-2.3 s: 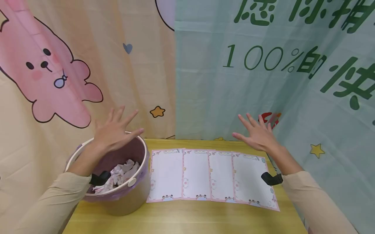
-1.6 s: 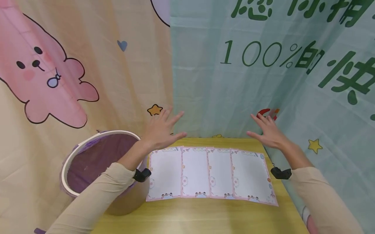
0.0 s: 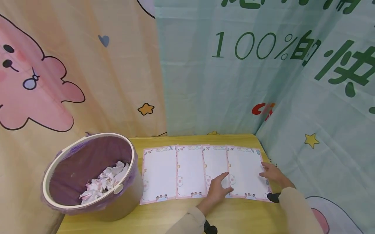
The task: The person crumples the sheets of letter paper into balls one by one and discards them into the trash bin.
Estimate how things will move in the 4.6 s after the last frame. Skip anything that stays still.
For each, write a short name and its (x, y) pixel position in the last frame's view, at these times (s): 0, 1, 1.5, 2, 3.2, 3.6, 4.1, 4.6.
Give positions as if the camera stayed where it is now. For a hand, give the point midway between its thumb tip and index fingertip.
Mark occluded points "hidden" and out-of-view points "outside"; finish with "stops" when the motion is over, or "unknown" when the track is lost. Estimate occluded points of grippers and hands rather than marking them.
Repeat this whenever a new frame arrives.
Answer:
white letter paper with pink border: (247, 173) (247, 173) (246, 171) (244, 170) (219, 147) (211, 140) (201, 151) (190, 155)
left hand: (230, 182) (232, 190) (232, 190) (232, 188) (199, 163) (186, 166) (176, 174) (171, 170)
right hand: (261, 170) (261, 177) (260, 179) (259, 178) (235, 157) (232, 146) (227, 139) (211, 148)

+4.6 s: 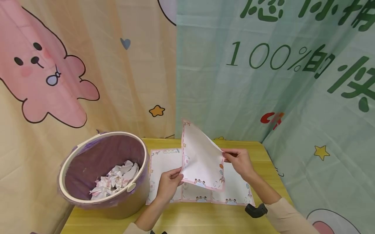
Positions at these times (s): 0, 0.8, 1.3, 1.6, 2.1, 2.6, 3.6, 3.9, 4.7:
white letter paper with pink border: (202, 158) (194, 160) (197, 148) (190, 144) (184, 147) (192, 150) (195, 162) (198, 165) (197, 162)
left hand: (181, 173) (186, 167) (194, 163) (194, 159) (182, 152) (189, 156) (187, 157) (190, 157) (193, 155)
right hand: (221, 153) (209, 162) (200, 164) (198, 162) (202, 150) (203, 149) (201, 158) stops

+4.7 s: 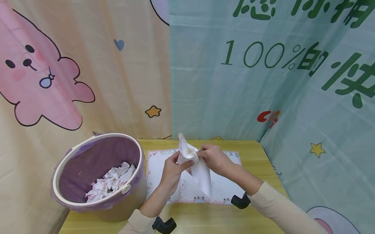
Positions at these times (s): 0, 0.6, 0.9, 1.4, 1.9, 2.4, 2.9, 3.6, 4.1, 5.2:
white letter paper with pink border: (193, 162) (190, 160) (191, 162) (192, 163) (193, 162) (193, 167) (192, 170) (194, 163) (196, 150) (196, 147)
left hand: (189, 155) (183, 151) (185, 154) (186, 155) (185, 157) (184, 159) (182, 159) (182, 158) (197, 180) (184, 168)
right hand: (196, 158) (193, 157) (193, 153) (194, 154) (194, 150) (192, 154) (192, 158) (198, 152) (204, 141) (206, 140)

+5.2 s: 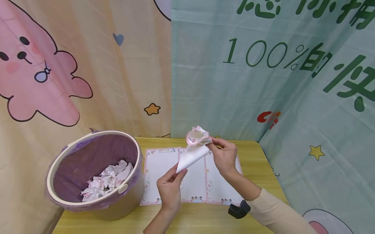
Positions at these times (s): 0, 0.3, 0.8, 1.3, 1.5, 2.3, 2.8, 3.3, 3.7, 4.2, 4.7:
white letter paper with pink border: (195, 147) (193, 148) (190, 152) (189, 153) (189, 154) (191, 160) (192, 160) (192, 160) (187, 161) (189, 165) (188, 168)
left hand: (183, 168) (176, 164) (173, 158) (175, 155) (177, 154) (179, 155) (181, 156) (180, 158) (176, 157) (178, 159) (183, 162)
right hand: (205, 140) (203, 144) (201, 147) (201, 150) (200, 152) (200, 157) (202, 156) (200, 157) (197, 158) (199, 163) (197, 173)

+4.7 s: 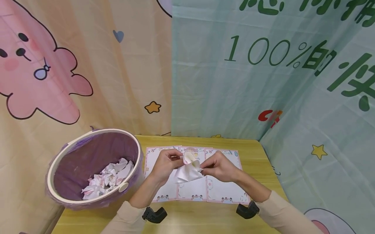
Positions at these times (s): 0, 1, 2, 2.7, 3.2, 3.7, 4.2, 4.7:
white letter paper with pink border: (189, 167) (186, 157) (187, 163) (196, 147) (193, 152) (192, 154) stops
left hand: (184, 161) (177, 154) (184, 161) (188, 163) (186, 158) (189, 159) (189, 163) (187, 161)
right hand: (198, 173) (192, 165) (192, 171) (202, 155) (199, 159) (197, 165) (195, 168) (192, 165)

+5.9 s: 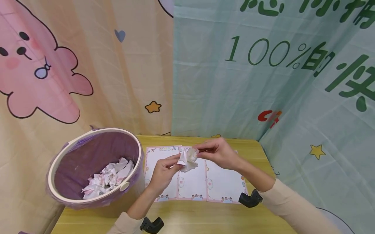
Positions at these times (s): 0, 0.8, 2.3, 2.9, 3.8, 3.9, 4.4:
white letter paper with pink border: (188, 159) (189, 164) (192, 166) (190, 175) (193, 169) (193, 169) (193, 173)
right hand: (194, 154) (189, 166) (196, 168) (195, 173) (191, 172) (191, 172) (194, 171)

